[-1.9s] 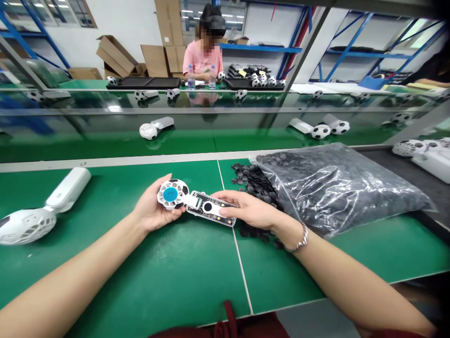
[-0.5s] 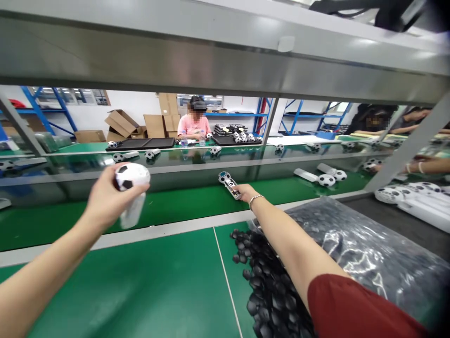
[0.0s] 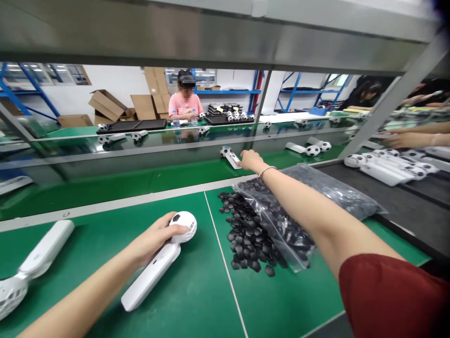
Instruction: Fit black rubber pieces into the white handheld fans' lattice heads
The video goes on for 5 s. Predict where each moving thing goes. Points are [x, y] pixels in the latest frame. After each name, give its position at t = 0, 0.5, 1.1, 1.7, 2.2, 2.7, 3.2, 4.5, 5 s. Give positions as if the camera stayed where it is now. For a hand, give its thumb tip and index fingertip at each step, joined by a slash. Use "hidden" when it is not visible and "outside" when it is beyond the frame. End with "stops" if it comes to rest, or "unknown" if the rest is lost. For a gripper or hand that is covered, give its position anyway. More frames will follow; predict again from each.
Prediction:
white soccer-ball handheld fan: [163, 257] [154, 244] [173, 243] [186, 237] [187, 234] [189, 236] [188, 241] [186, 235] [186, 226]
small black rubber piece: hidden hidden [218, 212] [196, 242] [196, 239] [200, 241] [196, 249] hidden hidden
small black rubber piece: hidden hidden hidden hidden hidden hidden hidden [226, 223] [209, 236]
left hand: [188, 223]/[188, 219] [163, 250]/[163, 221] [179, 248]/[182, 225] [201, 248]/[197, 213] [198, 243]/[198, 216] [198, 242]/[197, 217] [186, 247]/[205, 221] [195, 257]/[203, 226] [187, 249]/[203, 224]
right hand: [237, 157]/[240, 154] [224, 212]/[220, 212] [220, 214]/[217, 213] [201, 241]/[196, 242] [200, 240]/[198, 222] [213, 215]/[214, 215] [224, 222]/[222, 220] [227, 225]/[226, 222] [214, 232]/[207, 236]

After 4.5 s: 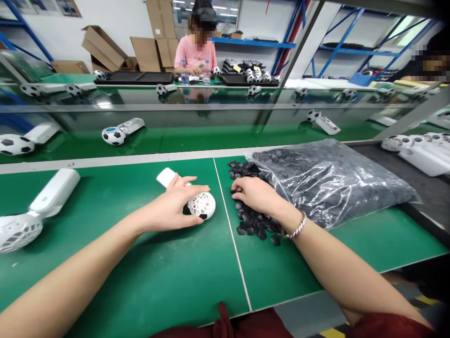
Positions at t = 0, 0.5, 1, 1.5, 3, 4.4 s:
white soccer-ball handheld fan: [193, 199] [195, 189] [195, 188] [197, 189] [187, 193] [180, 176]
small black rubber piece: [233, 192] [216, 202] [206, 207] [204, 208] hidden hidden
left hand: [201, 220]/[211, 193] [192, 212]/[210, 190] [204, 213]/[211, 190] [204, 210]/[212, 196] [203, 213]/[207, 198] [171, 159]/[186, 177]
right hand: [235, 194]/[233, 191] [222, 200]/[215, 202] [208, 206]/[209, 205] [208, 207]/[214, 201] [204, 208]/[206, 208] [215, 202]/[214, 196]

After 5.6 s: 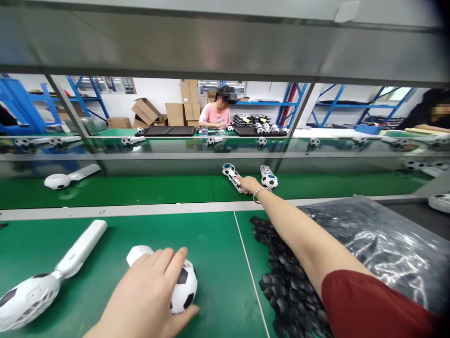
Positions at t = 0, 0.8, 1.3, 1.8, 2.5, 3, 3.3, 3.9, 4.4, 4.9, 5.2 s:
white soccer-ball handheld fan: [233, 177] [393, 218] stops
white soccer-ball handheld fan: [169, 277] [193, 296] [206, 314] [211, 292] [213, 286] [208, 330] [228, 283] [219, 178] [239, 183] stops
white soccer-ball handheld fan: [72, 177] [72, 177] [72, 177] [72, 177] [72, 177] [72, 177] [72, 177] [72, 177] [180, 168] [224, 309] [229, 306]
small black rubber piece: hidden hidden hidden [244, 249] [251, 267] [255, 268] [254, 261] [251, 262] [252, 259] [253, 267] [254, 262]
left hand: [183, 296]/[186, 257] [183, 308]/[193, 274] [213, 309]/[215, 264] [214, 287]/[211, 248] [228, 288]/[208, 254] [226, 320]/[220, 275] [211, 262]/[218, 240] [210, 170]/[205, 168] [167, 170]/[156, 163] [229, 284]/[235, 241] [225, 298]/[224, 254]
right hand: [236, 181]/[239, 181] [259, 236]/[253, 227] [259, 233]/[256, 231] [250, 253]/[240, 250] [254, 268]/[244, 261] [257, 270]/[255, 270] [260, 264]/[251, 261] [258, 266]/[249, 267] [257, 260]/[249, 262] [256, 267]/[252, 266] [255, 265]/[254, 266]

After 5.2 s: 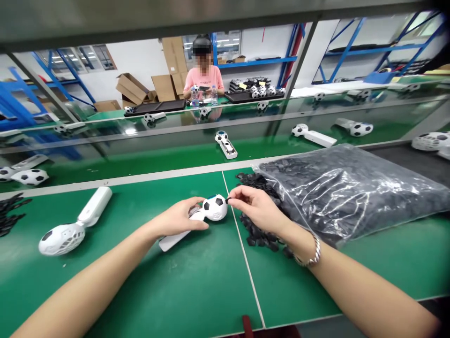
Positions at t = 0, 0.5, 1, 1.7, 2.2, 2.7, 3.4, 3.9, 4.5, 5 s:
white soccer-ball handheld fan: [198, 218] [185, 187] [210, 211] [211, 210] [204, 209] [200, 206] stops
small black rubber piece: [229, 199] [223, 208] [219, 217] [217, 219] [209, 219] [203, 218] hidden hidden hidden hidden
small black rubber piece: hidden hidden hidden hidden hidden [223, 214] [215, 218] [215, 218] [214, 218] [216, 221]
left hand: [208, 227]/[210, 201] [191, 195]/[186, 173] [216, 224]/[215, 193] [220, 222]/[219, 197] [201, 216]/[215, 196] [196, 212]/[216, 195] [222, 226]/[217, 197] [220, 226]/[217, 200] [219, 224]/[217, 200] [218, 229]/[217, 199]
right hand: [229, 201]/[229, 202] [226, 208]/[225, 209] [222, 218]/[223, 219] [219, 221]/[219, 203] [247, 195]/[248, 194] [227, 215]/[221, 216] [219, 216]/[217, 216] [216, 220]/[217, 214] [213, 221]/[218, 206] [219, 220]/[213, 219]

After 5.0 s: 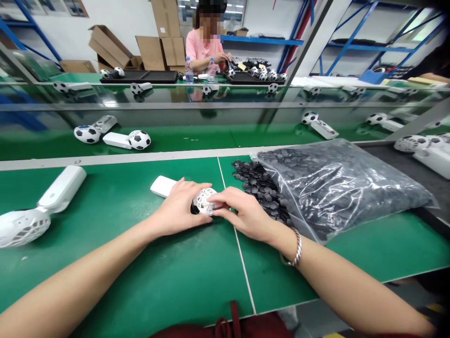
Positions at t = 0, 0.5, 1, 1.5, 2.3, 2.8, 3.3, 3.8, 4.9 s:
white soccer-ball handheld fan: [194, 198] [195, 198] [196, 197] [196, 197] [197, 193] [199, 194] [201, 193] [202, 195] [201, 183]
small black rubber piece: [213, 211] [211, 211] [210, 208] [205, 212] [195, 211] hidden hidden hidden hidden
small black rubber piece: hidden hidden hidden hidden [217, 204] [212, 210] [211, 212] [200, 215] [185, 196]
left hand: [213, 218]/[212, 187] [216, 220]/[213, 187] [214, 213]/[212, 188] [209, 220]/[213, 190] [202, 218]/[214, 192] [214, 219]/[218, 197] [210, 217]/[217, 201] [204, 224]/[214, 201] [193, 202]/[199, 183]
right hand: [216, 211]/[210, 209] [216, 210]/[213, 211] [210, 210]/[216, 200] [235, 176]/[233, 176] [220, 204]/[217, 204] [215, 210]/[214, 209] [210, 209]/[218, 206] [241, 186]/[240, 187] [230, 198]/[230, 198]

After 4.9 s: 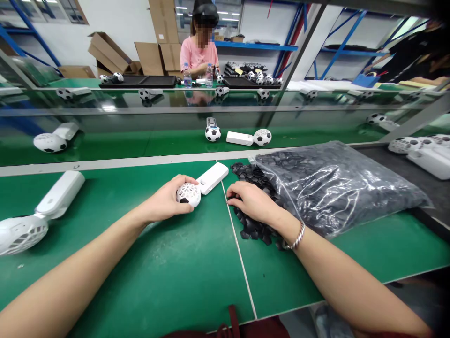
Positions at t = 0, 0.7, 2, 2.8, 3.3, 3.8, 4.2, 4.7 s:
white soccer-ball handheld fan: [200, 187] [207, 202] [208, 200] [200, 203] [179, 150] [199, 130] [214, 122] [214, 122]
white soccer-ball handheld fan: [55, 138] [55, 138] [55, 138] [55, 138] [55, 138] [149, 131] [141, 124] [161, 208]
small black rubber piece: hidden [217, 205] [208, 214] [206, 214] hidden hidden hidden hidden
left hand: [193, 206]/[198, 186] [194, 221]/[209, 200] [208, 219]/[210, 202] [205, 221]/[209, 204] [149, 135]/[176, 147] [168, 146]/[160, 129] [154, 124]/[139, 117] [205, 190]/[194, 179]
right hand: [229, 201]/[229, 201] [218, 207]/[207, 201] [211, 213]/[210, 214] [205, 210]/[212, 211] [207, 169]/[204, 157] [205, 141]/[214, 138] [228, 195]/[220, 183] [241, 197]/[235, 200]

